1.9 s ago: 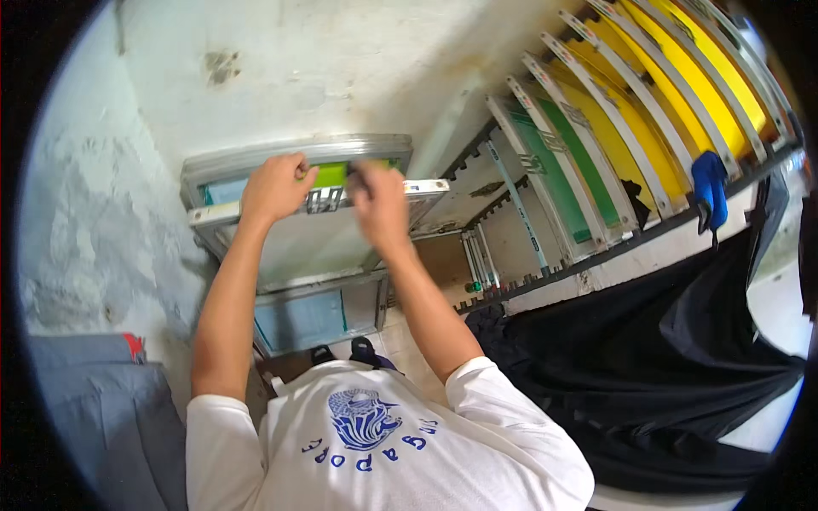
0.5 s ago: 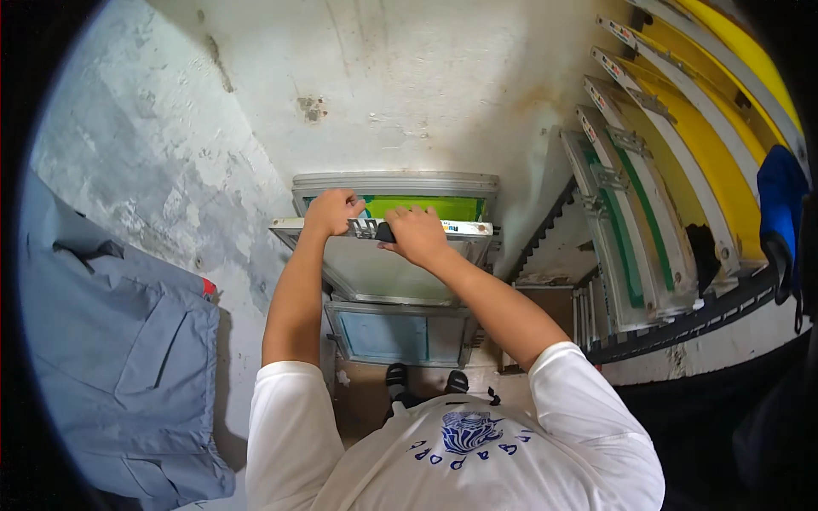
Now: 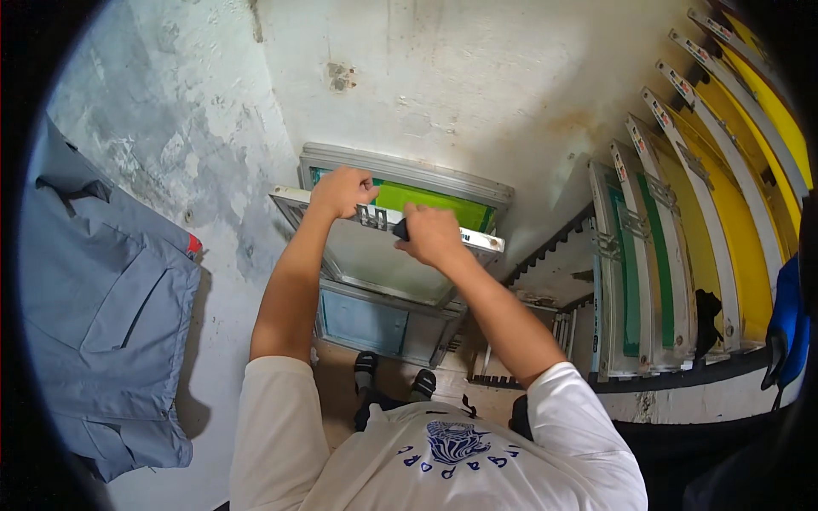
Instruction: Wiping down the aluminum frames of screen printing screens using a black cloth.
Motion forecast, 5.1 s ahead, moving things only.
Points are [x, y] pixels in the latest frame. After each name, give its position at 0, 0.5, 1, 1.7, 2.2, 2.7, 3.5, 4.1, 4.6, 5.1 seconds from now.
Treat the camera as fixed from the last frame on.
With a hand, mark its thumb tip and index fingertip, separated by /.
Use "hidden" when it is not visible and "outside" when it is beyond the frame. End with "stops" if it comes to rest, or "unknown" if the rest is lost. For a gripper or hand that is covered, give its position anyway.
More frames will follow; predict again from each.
black cloth: [401, 230] [505, 255] [433, 251] hidden hidden hidden hidden [484, 252] [475, 248] [467, 244]
aluminum printing screen with pale mesh: [386, 259] [413, 268] [413, 271] [422, 269] [422, 256] [402, 257] [386, 258] [397, 261] [410, 267] [418, 265]
left hand: [375, 190]/[365, 191] [407, 197]/[395, 196] [423, 214]/[410, 208] [441, 215]/[426, 212] [422, 198]/[411, 196] [388, 186]/[380, 185] [352, 189]/[346, 188] [375, 193]/[367, 191] [414, 208]/[403, 206] [431, 207]/[418, 206]
right hand: [398, 246]/[413, 221] [503, 270]/[513, 248] [429, 261]/[440, 222] [448, 261]/[465, 219] [492, 263]/[515, 242] [441, 254]/[465, 231] [439, 223]/[464, 214] [466, 265]/[486, 240] [433, 260]/[447, 235] [461, 261]/[474, 233]

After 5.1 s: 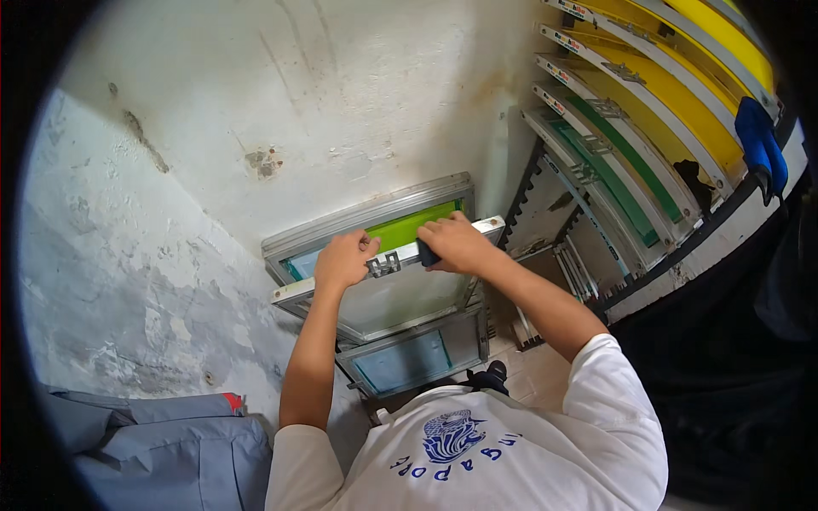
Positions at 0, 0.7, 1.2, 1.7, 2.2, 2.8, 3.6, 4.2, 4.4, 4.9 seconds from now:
black cloth: [427, 253] [468, 235] [470, 233] [464, 236] [450, 239] [401, 253] [355, 271] [406, 252] [412, 239] [395, 267]
aluminum printing screen with pale mesh: [399, 296] [393, 294] [398, 298] [398, 296] [404, 297] [411, 299] [390, 310] [419, 300] [427, 297] [414, 300]
left hand: [378, 242]/[366, 247] [356, 242]/[345, 242] [342, 245]/[336, 247] [337, 245]/[334, 250] [373, 241]/[366, 245] [390, 240]/[384, 237] [347, 267]/[344, 269] [399, 260]/[382, 263] [399, 249]/[393, 229] [366, 287]/[383, 267]
right hand: [432, 270]/[427, 240] [470, 251]/[467, 228] [459, 242]/[458, 224] [453, 243]/[452, 228] [441, 239]/[449, 235] [390, 236]/[394, 239] [357, 261]/[360, 257] [414, 224]/[415, 228] [429, 214]/[429, 219] [431, 205]/[423, 214]

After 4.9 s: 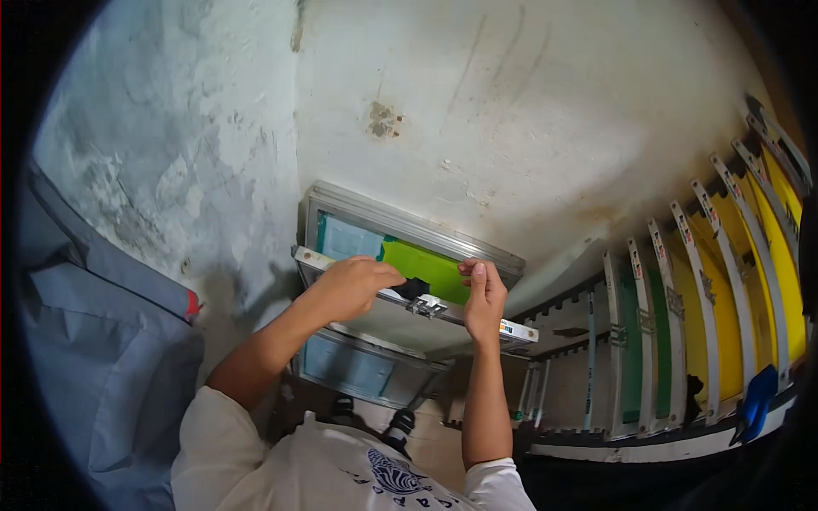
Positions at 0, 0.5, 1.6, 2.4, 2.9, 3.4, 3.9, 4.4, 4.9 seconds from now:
black cloth: [409, 289] [408, 264] [340, 252] [404, 281] [356, 260] [386, 261] [340, 238] [293, 217] [266, 210]
aluminum printing screen with pale mesh: [403, 327] [388, 313] [356, 311] [383, 322] [391, 319] [394, 315] [382, 310] [374, 314] [369, 312]
left hand: [373, 285]/[399, 281] [387, 261]/[400, 254] [309, 255]/[333, 247] [365, 286]/[391, 281] [328, 265]/[345, 260] [371, 275]/[391, 267] [322, 257]/[342, 242] [278, 243]/[298, 223] [258, 231]/[272, 212]
right hand: [478, 263]/[464, 264] [439, 238]/[431, 239] [359, 233]/[361, 240] [420, 257]/[417, 258] [460, 259]/[450, 260] [459, 246]/[448, 249] [419, 237]/[412, 244] [389, 226]/[390, 243] [372, 226]/[375, 241]

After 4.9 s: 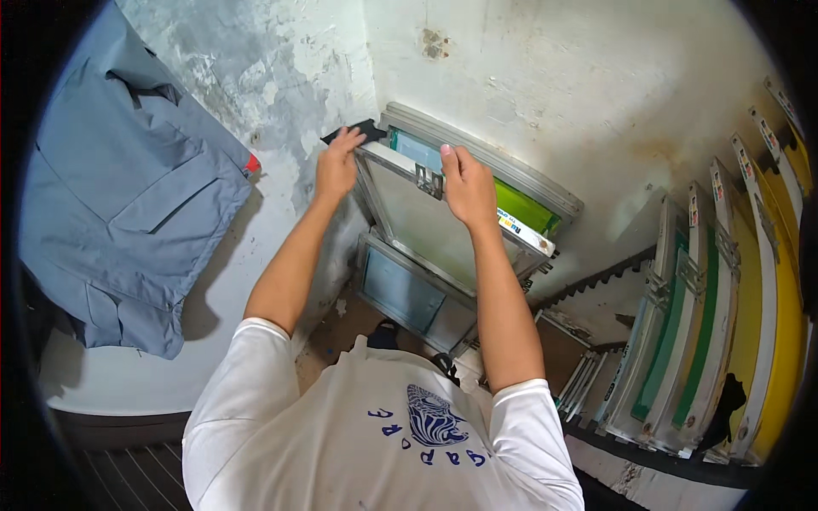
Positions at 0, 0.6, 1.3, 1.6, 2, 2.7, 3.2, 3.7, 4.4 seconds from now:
black cloth: [358, 133] [396, 155] [475, 220] [449, 184] [473, 147] [409, 139] [447, 154] [423, 148] [459, 177]
aluminum printing screen with pale mesh: [431, 230] [465, 242] [462, 239] [467, 236] [453, 215] [445, 218] [444, 222] [440, 222] [457, 231]
left hand: [348, 150]/[362, 135] [388, 175]/[392, 157] [464, 231]/[475, 220] [433, 181]/[440, 167] [449, 130]/[472, 125] [378, 138]/[396, 135] [413, 148]/[429, 147] [418, 135]/[432, 127] [448, 178]/[455, 170]
right hand: [444, 148]/[450, 167] [547, 179]/[532, 186] [552, 182]/[540, 189] [536, 166]/[530, 180] [528, 148]/[519, 164] [496, 138]/[497, 150] [439, 150]/[457, 145] [438, 144]/[444, 156] [470, 192]/[464, 176]

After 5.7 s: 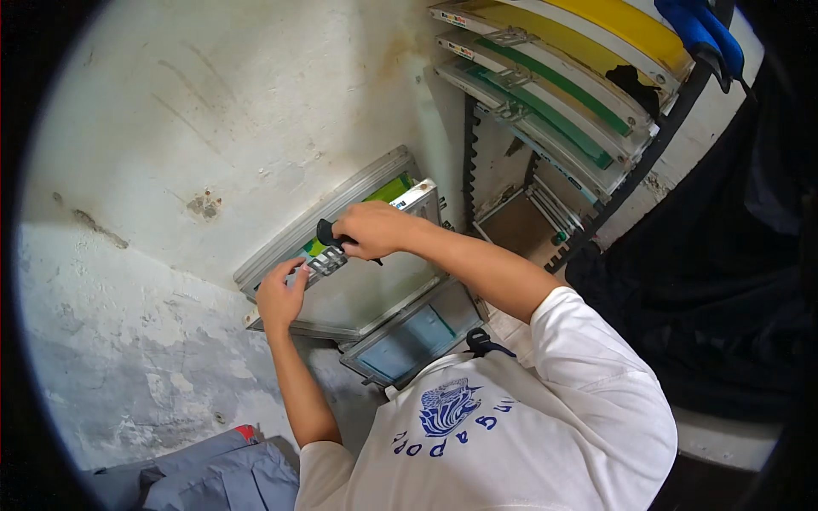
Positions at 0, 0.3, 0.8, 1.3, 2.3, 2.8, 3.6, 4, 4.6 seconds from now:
black cloth: [332, 235] [365, 221] [420, 199] [459, 156] [468, 179] [423, 206] [417, 209] [400, 221] [398, 230]
aluminum printing screen with pale mesh: [362, 284] [362, 294] [375, 284] [387, 281] [388, 281] [387, 280] [367, 296] [358, 303] [351, 307]
left hand: [306, 267]/[301, 260] [294, 270]/[289, 267] [304, 250]/[298, 261] [326, 242]/[319, 255] [341, 245]/[337, 254] [331, 250]/[327, 254] [294, 281]/[289, 286] [275, 292]/[271, 296] [271, 301]/[268, 304]
right hand: [347, 251]/[349, 242] [347, 268]/[329, 246] [417, 209]/[411, 186] [474, 140]/[461, 147] [478, 193]/[464, 171] [435, 223]/[417, 203] [428, 225]/[416, 206] [417, 237]/[400, 220] [414, 247]/[397, 231]

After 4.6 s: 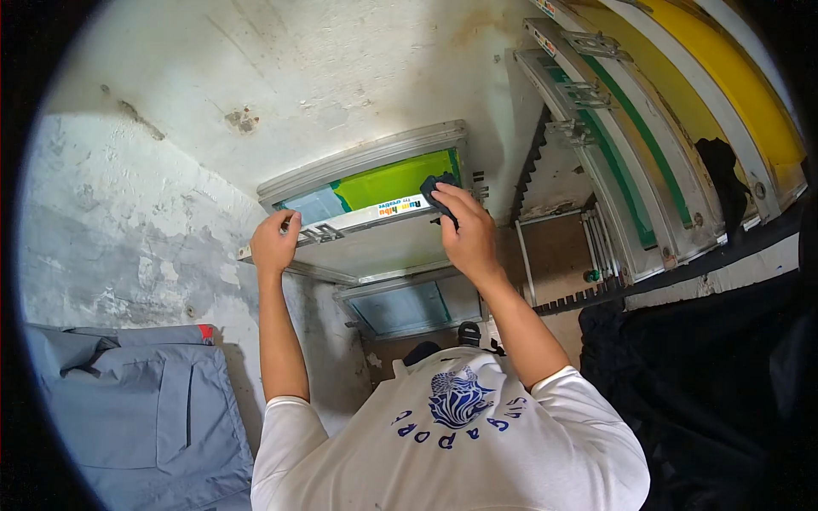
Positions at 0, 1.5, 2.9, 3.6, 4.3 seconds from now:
black cloth: [440, 194] [408, 210] [502, 169] [508, 198] [450, 215]
aluminum printing screen with pale mesh: [371, 248] [374, 255] [413, 232] [396, 234] [373, 243]
left hand: [297, 215]/[294, 217] [306, 220]/[303, 221] [369, 193]/[366, 193] [334, 198]/[330, 199] [304, 207]/[301, 208]
right hand: [449, 216]/[438, 194] [406, 244]/[398, 218] [509, 175]/[504, 159] [505, 211]/[524, 185] [447, 207]/[455, 198]

